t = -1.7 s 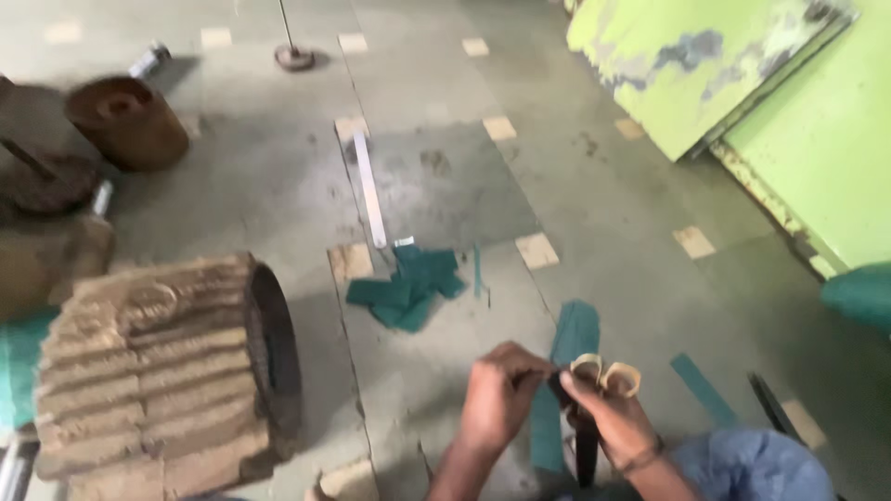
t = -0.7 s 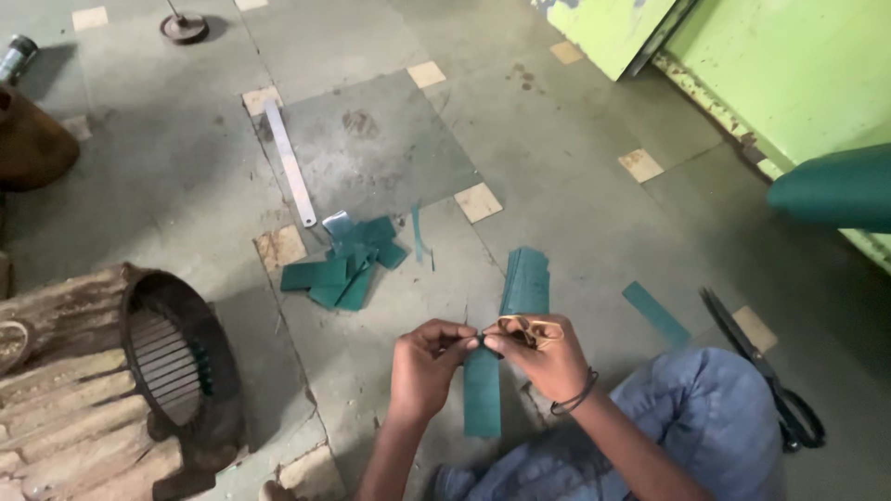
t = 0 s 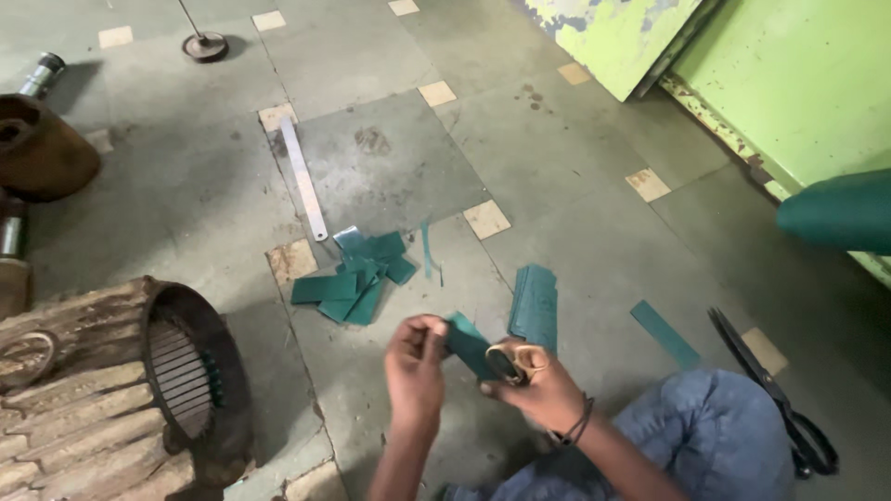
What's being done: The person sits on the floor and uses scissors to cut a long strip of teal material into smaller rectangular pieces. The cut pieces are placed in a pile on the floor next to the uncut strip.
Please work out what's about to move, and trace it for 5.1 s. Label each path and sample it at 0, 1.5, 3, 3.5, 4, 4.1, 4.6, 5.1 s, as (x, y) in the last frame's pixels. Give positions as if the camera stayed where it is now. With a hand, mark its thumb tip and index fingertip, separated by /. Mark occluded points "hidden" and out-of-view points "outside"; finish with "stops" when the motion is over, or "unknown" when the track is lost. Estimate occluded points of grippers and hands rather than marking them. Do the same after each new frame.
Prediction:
brass-handled scissors: (510, 367) (539, 353) (497, 355) (508, 369) (501, 352) (501, 353) (500, 387) (503, 363)
teal strip: (472, 347) (495, 400) (422, 363) (428, 376) (429, 369) (422, 368) (430, 373) (431, 369)
left hand: (443, 327)/(442, 323) (485, 356)/(485, 350) (464, 407)/(455, 368) (483, 411)/(466, 374) (471, 414)/(462, 378) (457, 390)/(461, 376) (466, 357)/(435, 343) (463, 351)/(434, 337)
right hand: (486, 379)/(486, 365) (502, 356)/(510, 361) (474, 352)/(475, 336) (488, 376)/(480, 361) (479, 360)/(476, 341) (481, 363)/(472, 346) (482, 395)/(478, 382) (479, 369)/(486, 357)

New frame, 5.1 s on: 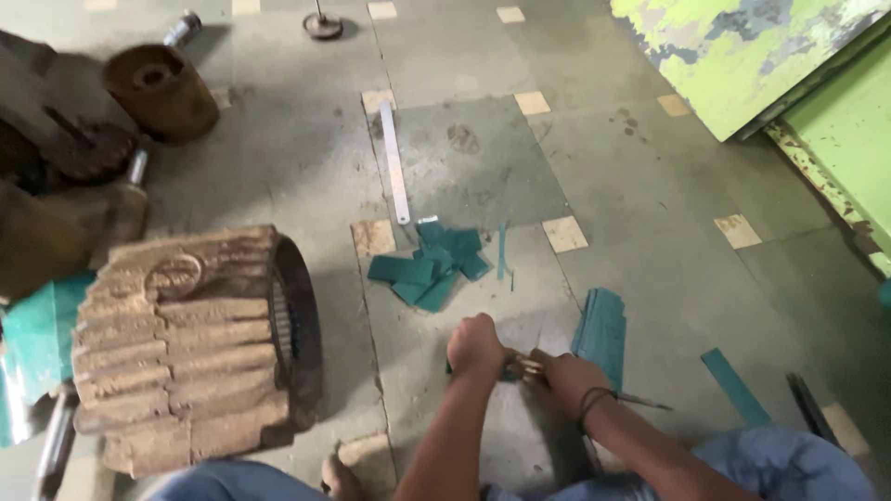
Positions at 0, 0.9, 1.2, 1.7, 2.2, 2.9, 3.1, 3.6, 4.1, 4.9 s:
brass-handled scissors: (554, 377) (551, 379) (551, 372) (609, 386) (585, 383) (589, 362) (583, 368) (569, 363) (536, 373) (539, 385)
teal strip: (480, 367) (478, 376) (478, 384) (488, 363) (498, 342) (533, 352) (543, 345) (503, 378) (478, 366) (465, 365)
left hand: (516, 357)/(488, 336) (511, 421)/(511, 395) (513, 427)/(509, 399) (498, 367)/(504, 344) (477, 335)/(466, 328) (527, 361)/(518, 329) (538, 344)/(538, 338) (532, 348)/(521, 343) (496, 354)/(484, 295) (496, 363)/(488, 357)
right hand: (529, 378)/(536, 368) (530, 380)/(524, 366) (530, 374)/(517, 354) (575, 368)/(574, 366) (544, 357)/(551, 354) (552, 340)/(553, 341) (550, 346)/(553, 352) (535, 347)/(532, 341) (508, 378)/(520, 366) (517, 380)/(521, 363)

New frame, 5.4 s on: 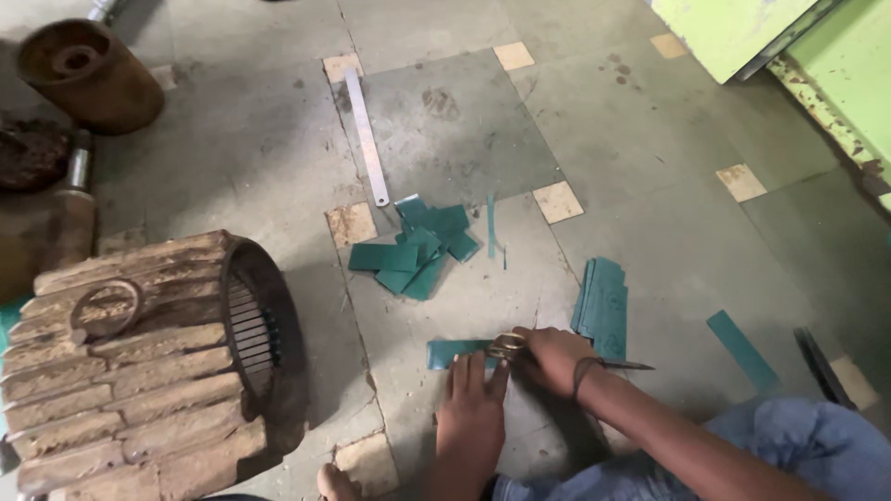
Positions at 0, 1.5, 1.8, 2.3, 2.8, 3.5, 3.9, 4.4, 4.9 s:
brass-handled scissors: (535, 351) (564, 400) (519, 409) hidden hidden (565, 358) (586, 358) stops
teal strip: (462, 354) (449, 349) (422, 228) (406, 261) stops
teal strip: hidden hidden hidden hidden hidden (490, 377) (542, 399) (542, 392) (536, 401)
left hand: (494, 397)/(500, 363) (485, 348)/(492, 340) (437, 242)/(441, 223) (602, 332)/(608, 275) (618, 284)/(617, 276) (477, 342)/(478, 333) (530, 354)/(529, 346) stops
right hand: (517, 362)/(509, 341) (541, 406)/(538, 391) (518, 423)/(509, 403) (505, 458)/(498, 429) (498, 449)/(490, 421) (543, 354)/(538, 348) (547, 349)/(546, 354) (548, 352)/(541, 344) (548, 357)/(543, 354)

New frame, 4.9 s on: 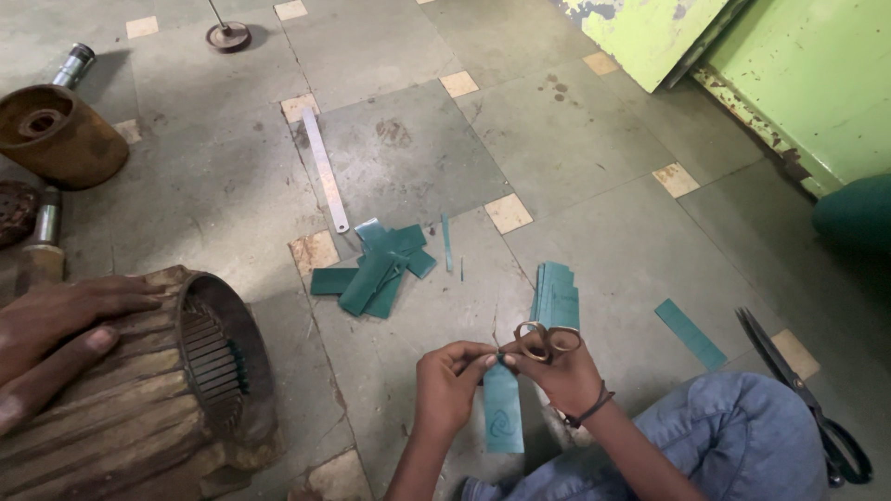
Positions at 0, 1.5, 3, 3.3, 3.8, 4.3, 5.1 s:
brass-handled scissors: (548, 355) (545, 360) (505, 341) (494, 353) (495, 333) (494, 345) (489, 418)
teal strip: (503, 405) (491, 400) (427, 345) (429, 350) (430, 345) (444, 354) (440, 331)
left hand: (491, 359)/(495, 353) (487, 356)/(495, 347) (464, 392)/(458, 358) (469, 398)/(462, 374) (467, 393)/(464, 373) (461, 331)/(436, 318) (449, 325)/(446, 314)
right hand: (510, 361)/(506, 359) (506, 353)/(502, 356) (484, 342)/(490, 331) (482, 362)/(481, 344) (476, 340)/(478, 323) (483, 355)/(488, 342) (471, 433)/(465, 409)

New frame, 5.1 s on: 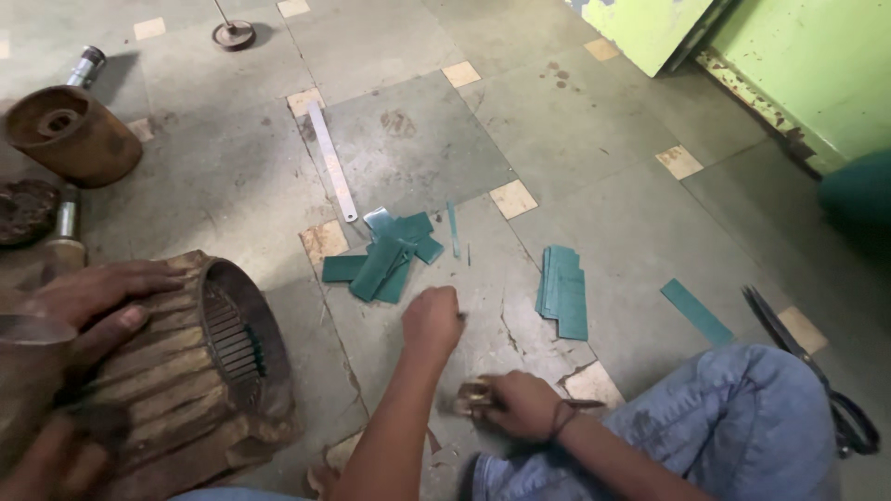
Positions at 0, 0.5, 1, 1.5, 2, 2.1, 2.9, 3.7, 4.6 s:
brass-handled scissors: (498, 399) (540, 332) (530, 332) (516, 336) (511, 339) (507, 335) (514, 327) (514, 321) hidden
teal strip: (448, 317) (473, 322) (486, 347) (477, 349) (454, 342) (453, 340) (441, 330) (440, 331) (381, 275)
left hand: (457, 311)/(454, 300) (455, 318)/(442, 317) (490, 334)/(485, 320) (476, 336)/(470, 336) (460, 304)/(448, 270) (460, 304)/(449, 269) (470, 366)/(476, 346) (480, 350)/(473, 348) (565, 319)/(565, 279)
right hand: (482, 414)/(475, 391) (508, 321)/(511, 312) (496, 329)/(496, 323) (485, 340)/(486, 339) (493, 348)/(499, 333) (495, 344)/(498, 328) (494, 330)/(497, 315) (492, 321)/(489, 299) (502, 418)/(493, 404)

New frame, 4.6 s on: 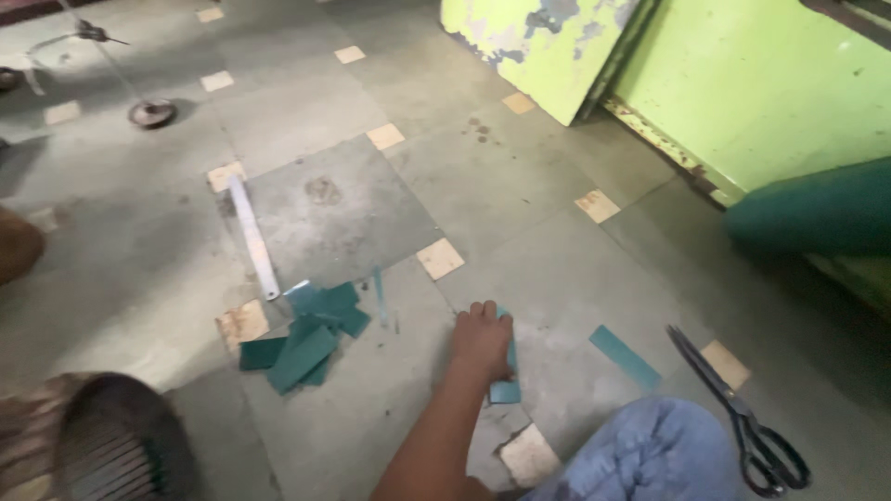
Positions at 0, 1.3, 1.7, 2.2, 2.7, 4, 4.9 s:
teal strip: hidden (445, 448) (443, 460) (454, 463) (459, 441) (440, 387) (457, 421)
left hand: (505, 373)/(501, 331) (434, 406)/(431, 396) (435, 412)/(437, 403) (439, 417)/(439, 409) (435, 408)/(440, 404) (417, 404)/(412, 401) (450, 416)/(441, 418)
right hand: (445, 494)/(435, 478) (452, 398)/(453, 399) (451, 411)/(449, 408) (455, 413)/(461, 412) (457, 393)/(454, 399) (455, 393)/(456, 362) (457, 403)/(456, 406)

